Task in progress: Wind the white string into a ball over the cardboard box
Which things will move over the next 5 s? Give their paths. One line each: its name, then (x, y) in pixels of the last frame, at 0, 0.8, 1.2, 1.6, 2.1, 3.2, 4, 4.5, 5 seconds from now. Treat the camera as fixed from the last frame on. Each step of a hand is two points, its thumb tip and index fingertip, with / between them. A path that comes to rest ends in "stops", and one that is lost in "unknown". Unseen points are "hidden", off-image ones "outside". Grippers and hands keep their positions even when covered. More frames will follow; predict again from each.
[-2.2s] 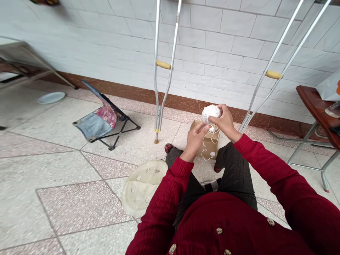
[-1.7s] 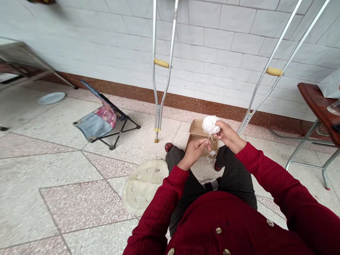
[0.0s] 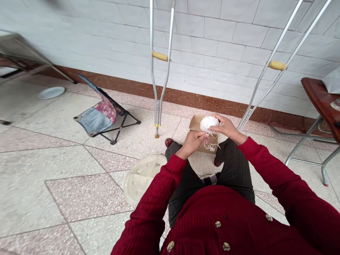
large ball of white string: (209, 125) (208, 113) (210, 138) (213, 119) (209, 113) (211, 113) (214, 109) (215, 117) (209, 152)
left hand: (209, 134)/(208, 144) (210, 139)/(211, 148) (201, 126)/(201, 131) (208, 131)/(208, 138) (200, 125)/(201, 130) (202, 133)/(206, 134) (204, 129)/(205, 122) (211, 141)/(214, 149) unknown
right hand: (209, 129)/(209, 118) (212, 110)/(210, 111) (210, 140)/(211, 133) (212, 118)/(218, 116) (213, 115)/(212, 110) (212, 115)/(216, 113) (215, 110)/(220, 108) (217, 114)/(218, 115) (210, 154)/(212, 148)

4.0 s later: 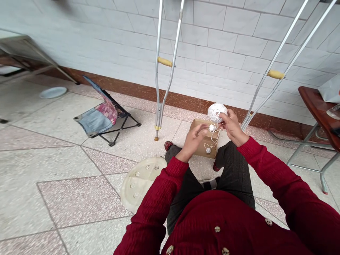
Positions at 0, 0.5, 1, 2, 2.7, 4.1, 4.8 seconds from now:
large ball of white string: (217, 113) (218, 120) (211, 156) (214, 149) (210, 141) (215, 138) (222, 116)
left hand: (207, 132)/(208, 125) (214, 144)/(216, 152) unknown
right hand: (218, 114)/(223, 112) (219, 118)/(220, 119) (212, 157)/(213, 151) (213, 148)/(217, 145) (214, 143)/(211, 132) (214, 140)/(219, 134) (222, 116)/(226, 113)

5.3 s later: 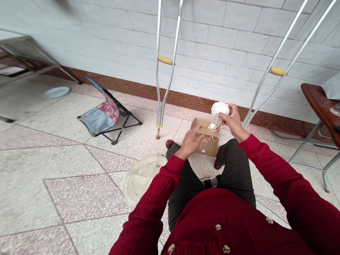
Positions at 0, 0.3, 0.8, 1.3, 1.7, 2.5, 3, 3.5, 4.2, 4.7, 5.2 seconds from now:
large ball of white string: (220, 111) (215, 115) (216, 121) (213, 127) (213, 154) (209, 127) (207, 130) (210, 144) (210, 161) (209, 119) (211, 108)
left hand: (204, 137)/(204, 128) (219, 129)/(221, 134) (215, 149)/(217, 156) (209, 150)/(208, 158) (205, 143)/(204, 147) (209, 148)/(209, 151) (208, 146)/(207, 152) (207, 131)/(205, 136) (201, 137)/(202, 141) (206, 129)/(207, 136) (209, 124)/(210, 134)
right hand: (219, 114)/(225, 107) (214, 117)/(221, 108) (216, 122)/(220, 116) (217, 129)/(216, 125) (215, 156)/(211, 148) (209, 129)/(210, 124) (211, 135)/(208, 127) (209, 147)/(213, 138) (214, 165)/(212, 153) (207, 124)/(213, 115) (211, 109)/(217, 103)

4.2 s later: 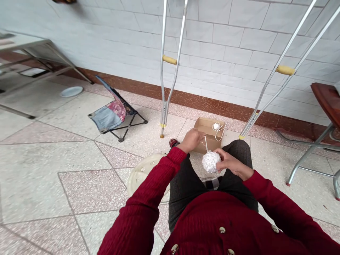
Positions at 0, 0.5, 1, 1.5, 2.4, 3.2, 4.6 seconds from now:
large ball of white string: (211, 162) (211, 119) (213, 108) (224, 6) (216, 88) (214, 95) (210, 130)
left hand: (203, 137)/(204, 141) (208, 129)/(209, 137) (210, 124)/(211, 134) (219, 62)/(219, 81) (205, 109)/(206, 103) (214, 113)/(218, 119) (204, 123)/(206, 129)
right hand: (215, 166)/(213, 154) (209, 124)/(216, 115) (213, 109)/(219, 103) (222, 18)/(236, 6) (212, 95)/(224, 82) (212, 102)/(222, 88) (208, 137)/(213, 125)

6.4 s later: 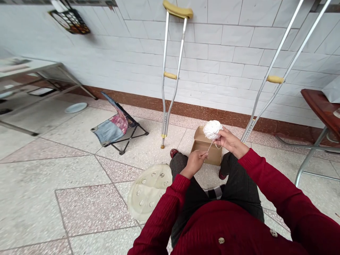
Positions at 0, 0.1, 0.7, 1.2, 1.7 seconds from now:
large ball of white string: (213, 130) (211, 133) (214, 147) (215, 115) (211, 150)
left hand: (207, 154)/(208, 160) (207, 154)/(208, 159) (210, 139)/(209, 142) (207, 139)/(207, 145) (207, 138)/(207, 142)
right hand: (214, 134)/(214, 126) (214, 138)/(213, 128) (211, 152)/(215, 143) (218, 113)/(217, 113) (212, 154)/(212, 148)

